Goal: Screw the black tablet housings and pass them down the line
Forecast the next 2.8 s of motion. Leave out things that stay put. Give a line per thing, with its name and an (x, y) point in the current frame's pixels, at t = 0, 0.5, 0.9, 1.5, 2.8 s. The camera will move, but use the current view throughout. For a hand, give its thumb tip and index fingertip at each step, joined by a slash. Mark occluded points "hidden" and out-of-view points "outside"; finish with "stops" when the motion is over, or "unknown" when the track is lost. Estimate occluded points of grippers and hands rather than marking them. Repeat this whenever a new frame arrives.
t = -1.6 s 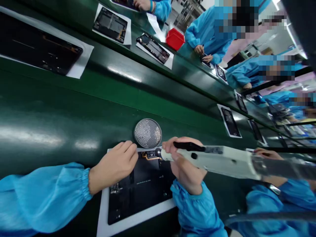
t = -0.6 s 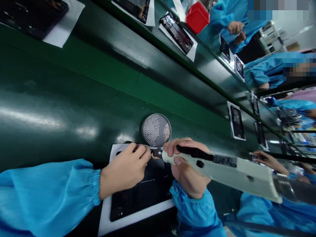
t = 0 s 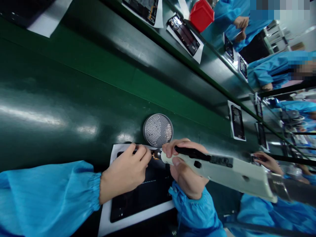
white electric screwdriver: (217, 169) (211, 171) (225, 143) (217, 137) (214, 173)
left hand: (147, 164)/(144, 158) (147, 164)/(144, 157) (148, 165)/(152, 155) (147, 163)/(151, 153) (148, 162)/(149, 153)
right hand: (173, 158)/(180, 147) (170, 158)/(176, 152) (186, 133)/(198, 126) (181, 128)/(190, 121) (169, 157)/(175, 149)

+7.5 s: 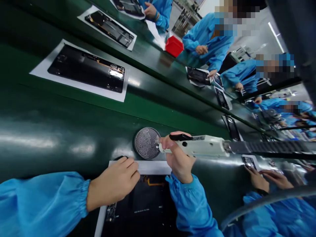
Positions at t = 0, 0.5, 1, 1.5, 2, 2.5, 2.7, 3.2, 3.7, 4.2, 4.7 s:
white electric screwdriver: (197, 146) (191, 145) (192, 145) (202, 152) (208, 181) (199, 182) (195, 181) (193, 184) (207, 158) (196, 146) (193, 145)
left hand: (132, 174)/(133, 177) (135, 174)/(136, 178) (133, 171)/(135, 175) (134, 167)/(133, 175) (143, 169)/(142, 170) (141, 176)/(137, 176) (141, 178)/(138, 177) (142, 179)/(138, 178) (146, 182)/(146, 173) stops
right hand: (169, 141)/(175, 136) (167, 140)/(171, 135) (167, 140)/(172, 136) (175, 144)/(179, 137) (174, 168)/(178, 161) (166, 172)/(167, 164) (164, 171)/(166, 164) (160, 173)/(163, 167) (175, 148)/(181, 142) (168, 140)/(172, 134) (167, 138)/(171, 134)

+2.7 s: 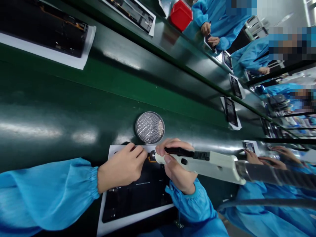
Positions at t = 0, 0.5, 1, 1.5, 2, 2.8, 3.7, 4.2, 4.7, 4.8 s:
white electric screwdriver: (200, 164) (197, 167) (216, 140) (202, 129) (199, 128) (197, 167) (191, 171) (279, 149) (273, 142) (272, 141)
black tablet housing on white sheet: (138, 186) (138, 187) (139, 186) (139, 185) (139, 185) (137, 188) (138, 187) (141, 182) (135, 120) (134, 77)
left hand: (142, 161)/(139, 161) (143, 162)/(139, 162) (147, 165)/(147, 157) (147, 168)/(147, 157) (146, 167)/(147, 156) (146, 166)/(142, 162) (142, 163)/(141, 160) (136, 149)/(136, 149) (143, 82)/(136, 88) (145, 42)/(139, 46)
right hand: (166, 155)/(168, 147) (162, 156)/(165, 151) (179, 131)/(186, 124) (171, 123)/(176, 117) (169, 122)/(174, 117) (162, 158)/(165, 149) (156, 159)/(159, 152) (232, 133)/(243, 134) unknown

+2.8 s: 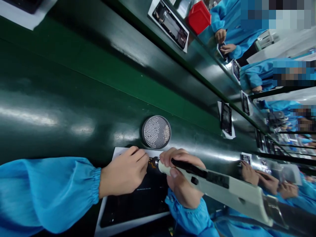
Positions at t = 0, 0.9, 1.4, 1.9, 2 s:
white electric screwdriver: (212, 185) (201, 185) (291, 173) (282, 163) (280, 161)
black tablet housing on white sheet: (137, 192) (138, 191) (141, 185) (143, 122) (146, 76)
left hand: (148, 170)/(144, 165) (144, 166)/(143, 163) (140, 151)/(139, 150) (158, 84)/(149, 90) (164, 41)/(157, 45)
right hand: (171, 168)/(176, 159) (163, 167)/(168, 161) (244, 150)/(255, 151) unknown

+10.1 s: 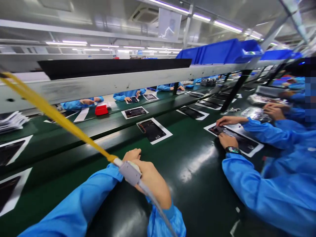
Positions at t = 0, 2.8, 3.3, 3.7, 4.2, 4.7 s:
white electric screwdriver: (132, 170) hidden (81, 206) (77, 210) (79, 224) (78, 229)
black tablet housing on white sheet: (152, 130) outside outside outside outside outside
left hand: (143, 159)/(142, 154) outside outside outside outside outside

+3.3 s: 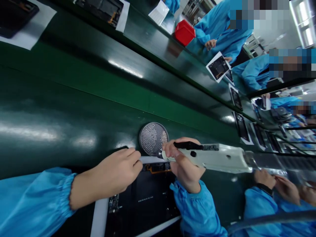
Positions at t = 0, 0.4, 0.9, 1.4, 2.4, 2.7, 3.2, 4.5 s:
white electric screwdriver: (207, 157) (207, 160) (219, 183) (210, 184) (203, 183) (232, 167) (209, 156) (206, 183)
black tablet housing on white sheet: (143, 199) (142, 206) (153, 236) (142, 230) (136, 218) (140, 216) (137, 201) (128, 209)
left hand: (128, 168)/(134, 170) (128, 169)/(132, 171) (142, 165)/(143, 167) (141, 174)/(139, 173) (143, 177)/(144, 172) (143, 177)/(148, 168) (143, 180)/(147, 169) (142, 182)/(143, 167)
right hand: (175, 149)/(180, 143) (176, 152)/(181, 144) (178, 169)/(185, 160) (170, 171)/(174, 162) (167, 169)/(171, 164) (188, 154)/(198, 146) (172, 147)/(178, 140) (164, 171)/(167, 160)

